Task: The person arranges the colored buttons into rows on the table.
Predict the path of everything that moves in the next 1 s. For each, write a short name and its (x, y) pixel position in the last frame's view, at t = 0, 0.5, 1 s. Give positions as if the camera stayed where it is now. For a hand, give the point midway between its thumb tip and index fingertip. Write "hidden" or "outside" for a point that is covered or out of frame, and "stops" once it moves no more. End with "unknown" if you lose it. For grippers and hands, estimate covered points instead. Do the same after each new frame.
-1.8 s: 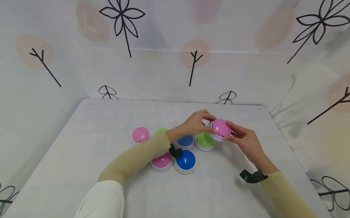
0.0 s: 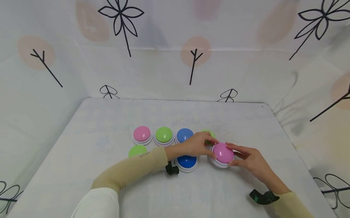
pink button with white base: (222, 154) (215, 160) (213, 161)
left hand: (223, 151) (217, 157) (214, 158)
right hand: (232, 154) (225, 161) (221, 160)

